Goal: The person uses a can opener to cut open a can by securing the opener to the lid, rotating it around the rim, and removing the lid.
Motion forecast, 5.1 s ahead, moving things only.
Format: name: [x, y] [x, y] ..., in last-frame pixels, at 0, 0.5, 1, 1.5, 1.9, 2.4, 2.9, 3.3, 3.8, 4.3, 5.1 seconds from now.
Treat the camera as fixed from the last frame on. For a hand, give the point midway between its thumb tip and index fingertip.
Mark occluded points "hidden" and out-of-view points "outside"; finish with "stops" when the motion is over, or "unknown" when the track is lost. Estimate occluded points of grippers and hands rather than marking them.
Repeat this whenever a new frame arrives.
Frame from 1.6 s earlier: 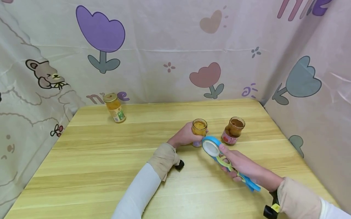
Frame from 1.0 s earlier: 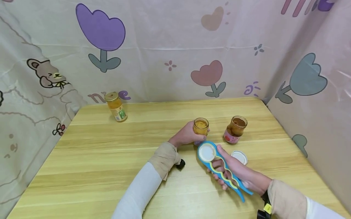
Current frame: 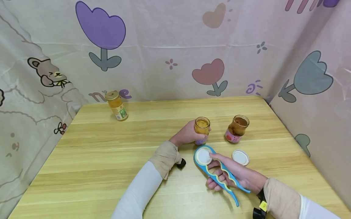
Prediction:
blue and yellow jar opener: [219, 173] [219, 172] [218, 173] [219, 174] [220, 173] [219, 169] [218, 170] [218, 169] [220, 171] [223, 171] [225, 170]
left hand: [206, 133] [206, 133] [206, 134] [206, 133] [207, 132] [208, 130] [190, 119] [155, 112] [123, 111] [108, 105] [111, 97]
right hand: [206, 165] [208, 171] [205, 174] [205, 173] [208, 169] [207, 159] [206, 163] [204, 157] [206, 158] [208, 154] [207, 157]

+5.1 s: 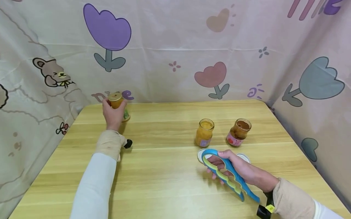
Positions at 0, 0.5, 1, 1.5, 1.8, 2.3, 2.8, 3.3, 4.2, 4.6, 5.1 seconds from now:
blue and yellow jar opener: [228, 173] [225, 171] [221, 167] [218, 160] [216, 157] [214, 156] [212, 155] [209, 152] [194, 133] [186, 128] [182, 128]
glass jar with green label: [120, 108] [121, 109] [126, 112] [132, 117] [137, 119] [144, 122] [153, 127] [162, 132] [168, 136] stops
gold jar lid with white inside: [115, 96] [116, 97] [122, 100] [127, 104] [132, 106] [141, 110] [151, 114] [160, 119] [168, 123] stops
left hand: [113, 98] [114, 98] [121, 101] [130, 104] [134, 106] [143, 111] [155, 116] [164, 121] [173, 126] stops
right hand: [209, 159] [209, 162] [208, 163] [204, 157] [202, 154] [199, 150] [197, 151] [195, 146] [181, 135] [170, 127] [166, 127]

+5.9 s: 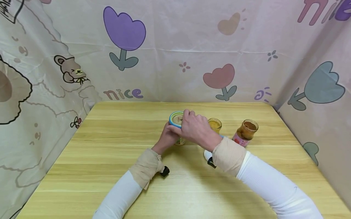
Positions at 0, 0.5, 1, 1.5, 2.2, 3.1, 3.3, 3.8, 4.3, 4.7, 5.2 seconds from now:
blue and yellow jar opener: [191, 125] [191, 125] [192, 125] [192, 126] [192, 127] [192, 125] [193, 125] [198, 128] [202, 140] [200, 154] [203, 168]
gold jar lid with white inside: [178, 119] [178, 119] [179, 120] [178, 122] [178, 123] [178, 123] [178, 122] [182, 125] [187, 138] [188, 150] [186, 155]
right hand: [175, 124] [176, 124] [176, 125] [175, 128] [175, 130] [175, 129] [175, 129] [181, 132] [185, 145] [185, 157] [185, 159]

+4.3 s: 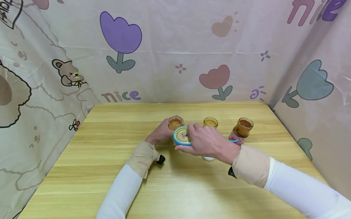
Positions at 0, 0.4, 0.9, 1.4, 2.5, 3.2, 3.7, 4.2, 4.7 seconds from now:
blue and yellow jar opener: [199, 139] [196, 152] [200, 165] [196, 169] [197, 168] [198, 169] [199, 168] [192, 172] [196, 186]
gold jar lid with white inside: [184, 136] [185, 148] [183, 154] [181, 153] [182, 153] stops
right hand: [182, 143] [182, 155] [182, 158] [179, 156] [178, 154] [182, 157] [185, 155] [181, 174] [181, 193]

